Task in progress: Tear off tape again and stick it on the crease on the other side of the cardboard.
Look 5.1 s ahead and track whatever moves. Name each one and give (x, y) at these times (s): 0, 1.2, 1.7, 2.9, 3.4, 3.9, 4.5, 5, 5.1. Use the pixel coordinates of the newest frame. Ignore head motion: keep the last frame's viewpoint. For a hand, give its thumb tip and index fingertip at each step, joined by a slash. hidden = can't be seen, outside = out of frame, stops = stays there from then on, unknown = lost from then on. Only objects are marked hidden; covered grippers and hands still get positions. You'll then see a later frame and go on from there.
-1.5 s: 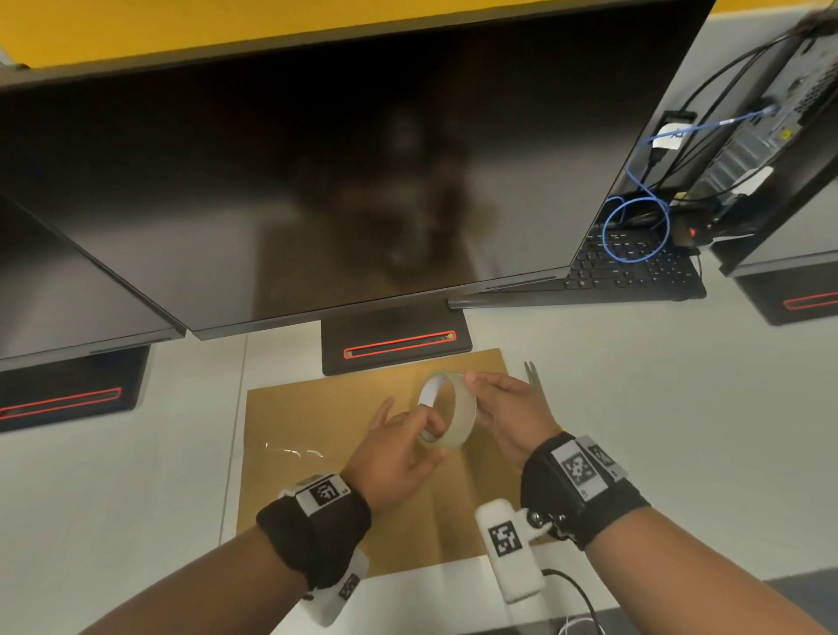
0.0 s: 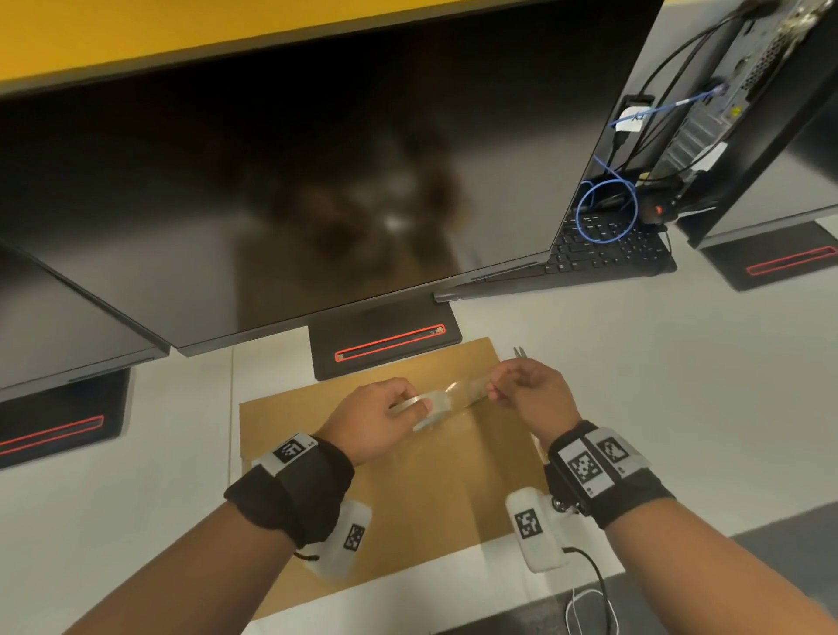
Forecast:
roll of clear tape: (419, 410) (398, 413) (409, 417) (405, 420) (390, 427) hidden hidden hidden hidden
left hand: (428, 398)/(421, 410) (412, 396)/(405, 398) (429, 409)/(419, 406) (431, 407)/(406, 408) (415, 415)/(387, 435) (376, 431)/(347, 435) (365, 436)/(368, 438) (384, 435)/(355, 440) (378, 433)/(341, 449)
right hand: (495, 380)/(490, 380) (526, 379)/(509, 383) (517, 375)/(509, 382) (479, 404)/(483, 408) (466, 406)/(480, 405) (458, 406)/(480, 404) (447, 416)/(473, 396) (406, 436)/(436, 421) (404, 437)/(439, 413)

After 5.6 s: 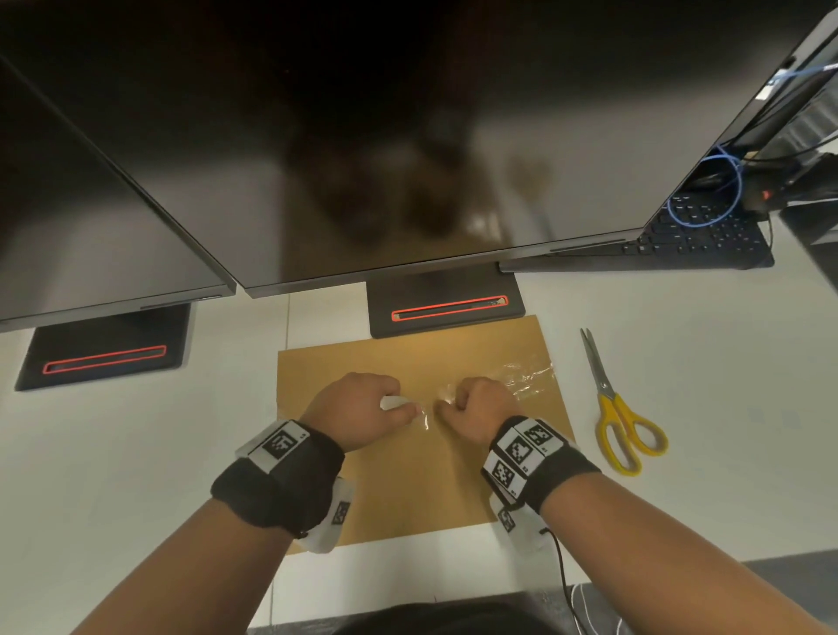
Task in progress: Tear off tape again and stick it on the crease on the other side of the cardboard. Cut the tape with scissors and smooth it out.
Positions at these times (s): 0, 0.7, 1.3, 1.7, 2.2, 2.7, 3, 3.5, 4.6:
roll of clear tape: (393, 405) (390, 410) (387, 415) hidden hidden hidden hidden hidden (384, 420)
yellow-handled scissors: (609, 397) (609, 397) (609, 397) (609, 397) (604, 388) (607, 400) (573, 391) (479, 454) (479, 441)
left hand: (423, 401)/(388, 416) (400, 411)/(371, 417) (408, 424)/(396, 392) (409, 418)/(398, 411) (410, 414)/(396, 405) (405, 412)/(394, 410) (390, 421)/(395, 412) (385, 425)/(389, 410) (390, 424)/(396, 402)
right hand: (439, 402)/(463, 412) (423, 413)/(457, 397) (415, 411)/(460, 387) (446, 425)/(459, 403) (582, 413)/(573, 387) (622, 424)/(615, 390) (594, 424)/(583, 381) (509, 479)/(478, 446) (516, 466)/(479, 441)

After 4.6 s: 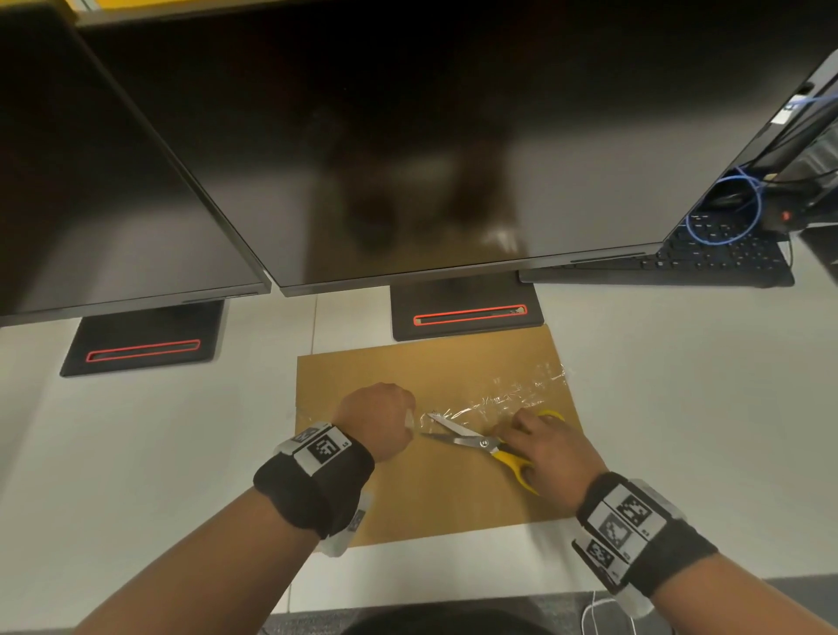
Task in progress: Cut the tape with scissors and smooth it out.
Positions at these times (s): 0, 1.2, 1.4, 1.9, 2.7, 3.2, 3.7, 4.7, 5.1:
roll of clear tape: (405, 419) (401, 422) (402, 422) (390, 412) (425, 395) (522, 389) (598, 391) (599, 381) (599, 381)
yellow-handled scissors: (495, 446) (471, 447) (468, 446) (465, 443) (526, 401) (601, 388) (639, 391) (662, 393) (662, 393)
left hand: (411, 422)/(416, 402) (410, 423)/(417, 405) (410, 425)/(418, 405) (400, 417)/(405, 401) (432, 406)/(443, 376) (528, 418)/(531, 406) (589, 417)/(597, 410) (512, 428)/(516, 386) (498, 442)/(496, 395)
right hand: (532, 470)/(495, 445) (496, 450)/(465, 430) (491, 448)/(462, 425) (490, 445)/(459, 428) (548, 429)/(529, 389) (613, 415)/(609, 388) (647, 419)/(644, 407) (544, 433)/(522, 405) (512, 426)/(503, 387)

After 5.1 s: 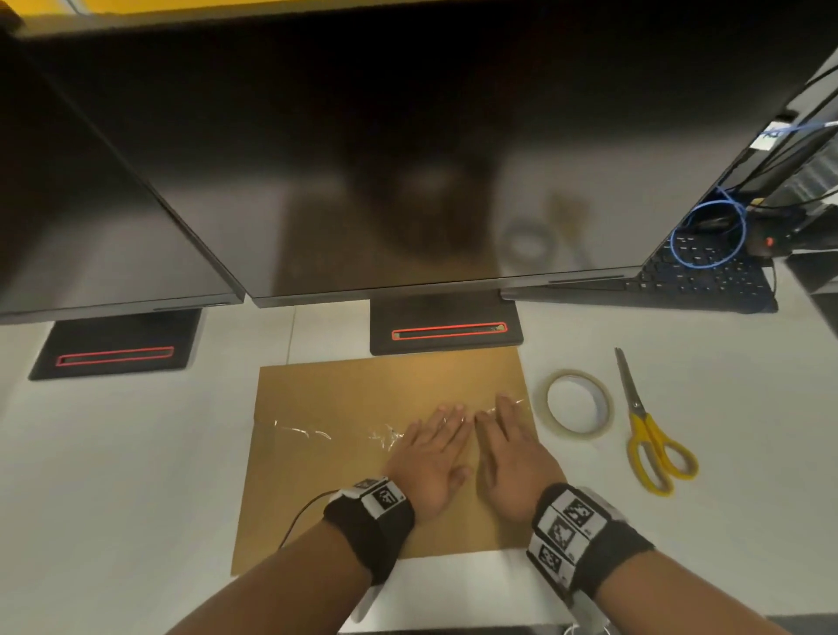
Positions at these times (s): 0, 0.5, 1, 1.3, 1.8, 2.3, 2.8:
left hand: (471, 465)/(472, 415) (417, 481)/(400, 451) (377, 494)/(337, 410) (367, 492)/(333, 413) (331, 479)/(310, 412) (330, 480)/(289, 406) (330, 481)/(269, 402)
right hand: (486, 448)/(480, 406) (483, 451)/(476, 407) (451, 439)/(472, 413) (418, 452)/(383, 412) (350, 475)/(341, 431) stops

